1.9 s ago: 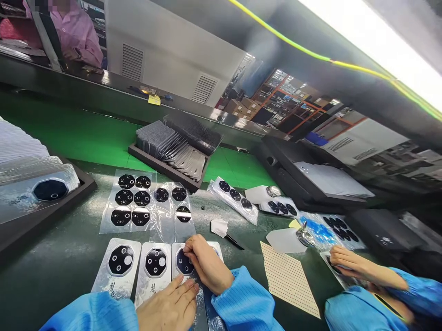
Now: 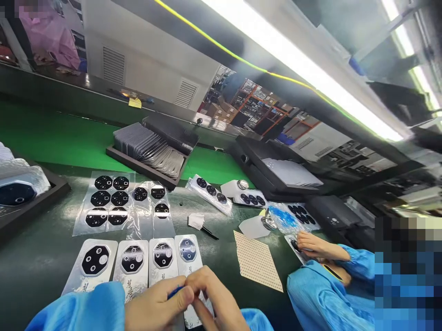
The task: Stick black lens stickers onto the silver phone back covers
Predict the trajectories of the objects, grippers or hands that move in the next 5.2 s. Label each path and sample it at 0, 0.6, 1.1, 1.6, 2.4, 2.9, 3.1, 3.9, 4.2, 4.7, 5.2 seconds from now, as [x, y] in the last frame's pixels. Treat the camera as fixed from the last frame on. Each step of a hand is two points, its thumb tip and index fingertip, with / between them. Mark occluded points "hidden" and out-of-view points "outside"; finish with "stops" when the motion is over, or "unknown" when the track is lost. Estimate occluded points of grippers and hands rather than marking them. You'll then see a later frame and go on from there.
round blue protective film: [175, 292] hidden hidden hidden [196, 321] [195, 322] [196, 321] [196, 321] hidden hidden hidden
left hand: [197, 287]/[195, 309] [202, 297]/[204, 293] [203, 304]/[201, 294] [202, 307]/[201, 295] [201, 302]/[201, 294] [199, 302]/[200, 293] [199, 302]/[200, 293] [197, 304]/[200, 295] [199, 304]/[199, 294] [199, 305]/[198, 295] [198, 306]/[196, 299]
right hand: [195, 287]/[187, 293] [202, 251]/[188, 245] [191, 238]/[188, 237] [189, 236]/[184, 237] [202, 251]/[197, 248] [193, 245]/[186, 235] [193, 244]/[186, 235] [191, 245]/[184, 237] [190, 248]/[186, 238] [193, 248]/[190, 242] [182, 245]/[184, 237]

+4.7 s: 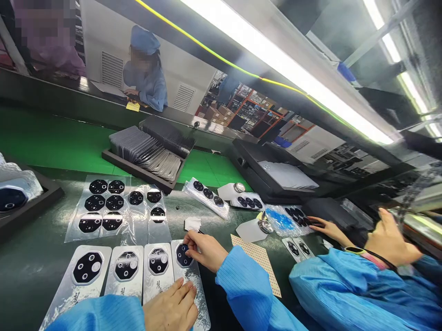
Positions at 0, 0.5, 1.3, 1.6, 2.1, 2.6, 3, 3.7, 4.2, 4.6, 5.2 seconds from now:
round blue protective film: [184, 256] [184, 256] [184, 256] [184, 256] [184, 256] [184, 256] [184, 256] [186, 256] [185, 220] [164, 317] [139, 315]
round blue protective film: hidden hidden [189, 322] [189, 324] [189, 325] [189, 327] [189, 326] [189, 326] [188, 323] [162, 314] [140, 296]
left hand: [195, 314]/[194, 304] [194, 315]/[191, 308] [192, 309]/[194, 300] [195, 309]/[194, 303] [194, 310]/[194, 303] [194, 311]/[195, 304] [195, 311]/[194, 303] [195, 310]/[196, 304] [192, 312]/[198, 311] [173, 265]/[189, 302] [156, 304]/[162, 284]
right hand: [190, 254]/[186, 248] [178, 251]/[180, 242] [191, 251]/[186, 238] [189, 249]/[182, 238] [187, 250]/[186, 242] [191, 250]/[188, 245] [189, 251]/[189, 245] [189, 253]/[197, 255] [191, 216]/[190, 229] [176, 298]/[177, 309] [152, 277]/[151, 288]

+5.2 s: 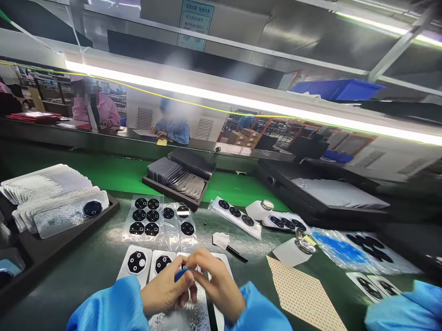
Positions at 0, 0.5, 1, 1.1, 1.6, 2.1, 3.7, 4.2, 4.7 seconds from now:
round blue protective film: [181, 274] [171, 228] [176, 231] stops
small white wiping cloth: [221, 240] [221, 240] [221, 240] [222, 237] [223, 258] [227, 265] [250, 293] [317, 232] [310, 231]
black tweezers: [237, 254] [237, 254] [237, 254] [238, 247] [245, 271] [250, 278] hidden hidden hidden
left hand: [191, 270]/[196, 274] [166, 233]/[172, 240] [171, 230]/[173, 229] [174, 230]/[175, 227] [225, 261]/[220, 236] [233, 264]/[232, 269] [249, 311]/[246, 315] unknown
right hand: [188, 265]/[187, 273] [168, 224]/[169, 219] [241, 238]/[240, 236] [234, 244]/[230, 237] [238, 260]/[228, 259] [247, 278]/[235, 259] [268, 290]/[252, 284] [329, 232]/[324, 240] [321, 232]/[318, 240]

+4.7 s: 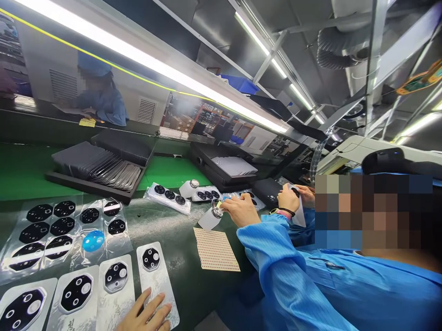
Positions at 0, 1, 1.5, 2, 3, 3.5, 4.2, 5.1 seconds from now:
small white wiping cloth: [218, 204] [156, 263] [155, 265] [154, 263] [155, 259] [148, 261] [148, 261] [204, 216]
right hand: [224, 203]/[223, 210] [162, 258]/[162, 265] [163, 258]/[162, 269] [163, 260]/[160, 266] [162, 255]/[161, 259] [156, 254]/[152, 260] [157, 253]/[152, 260] [208, 216]/[207, 214]

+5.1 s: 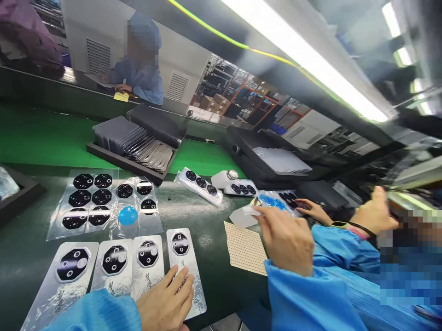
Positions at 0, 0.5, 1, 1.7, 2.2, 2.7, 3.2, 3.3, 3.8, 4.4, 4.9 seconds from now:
small white wiping cloth: [250, 212] [262, 207] [260, 204] [192, 258] [176, 266] [155, 263] [152, 276] [151, 276] [148, 268] [144, 273] [149, 274]
black tweezers: hidden hidden hidden hidden hidden hidden [162, 294] [159, 299] [154, 282] [157, 279] [163, 297]
left hand: outside/[194, 288] [194, 330]/[195, 288] outside/[196, 288] [181, 280]/[179, 262] [168, 313]/[163, 309] [156, 330]/[156, 297] [149, 289]/[148, 265] [148, 282]/[148, 269] [142, 278]/[138, 280] [139, 274]/[147, 273] [138, 275]/[142, 281]
right hand: [254, 213]/[251, 209] [278, 204]/[268, 208] [273, 204]/[264, 208] [193, 261]/[186, 255] [178, 268]/[172, 270] [164, 263]/[157, 263] [155, 277]/[151, 265] [153, 280]/[147, 271] [152, 283]/[151, 258] [154, 283]/[149, 276] [158, 284]/[150, 275]

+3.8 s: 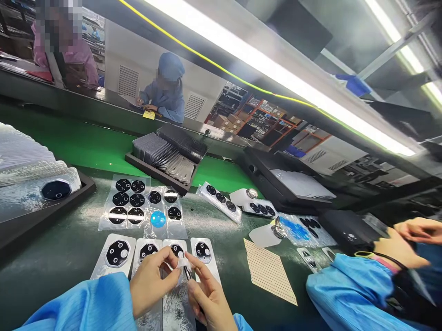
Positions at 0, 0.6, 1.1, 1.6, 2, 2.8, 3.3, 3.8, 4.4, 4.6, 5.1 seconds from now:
small white wiping cloth: [183, 264] [181, 267] [186, 267] [184, 267] [184, 290] [184, 263] [182, 264] [181, 262] [181, 263] [182, 262] [189, 258]
black tweezers: [189, 277] [192, 274] [198, 290] [194, 278] [199, 308] hidden hidden hidden hidden hidden hidden
left hand: [180, 270]/[176, 272] [178, 266]/[185, 266] [179, 266]/[182, 272] [181, 269]/[182, 277] [190, 282]/[182, 285] [185, 318]/[185, 302] stops
right hand: [189, 276]/[183, 257] [191, 276]/[183, 271] [195, 278]/[185, 270] [193, 276]/[185, 272] [193, 281]/[189, 285] [191, 265]/[188, 267] [190, 264]/[188, 268] [191, 262]/[189, 268] [191, 262]/[189, 267] [191, 262]/[189, 267] [196, 257]/[193, 260]

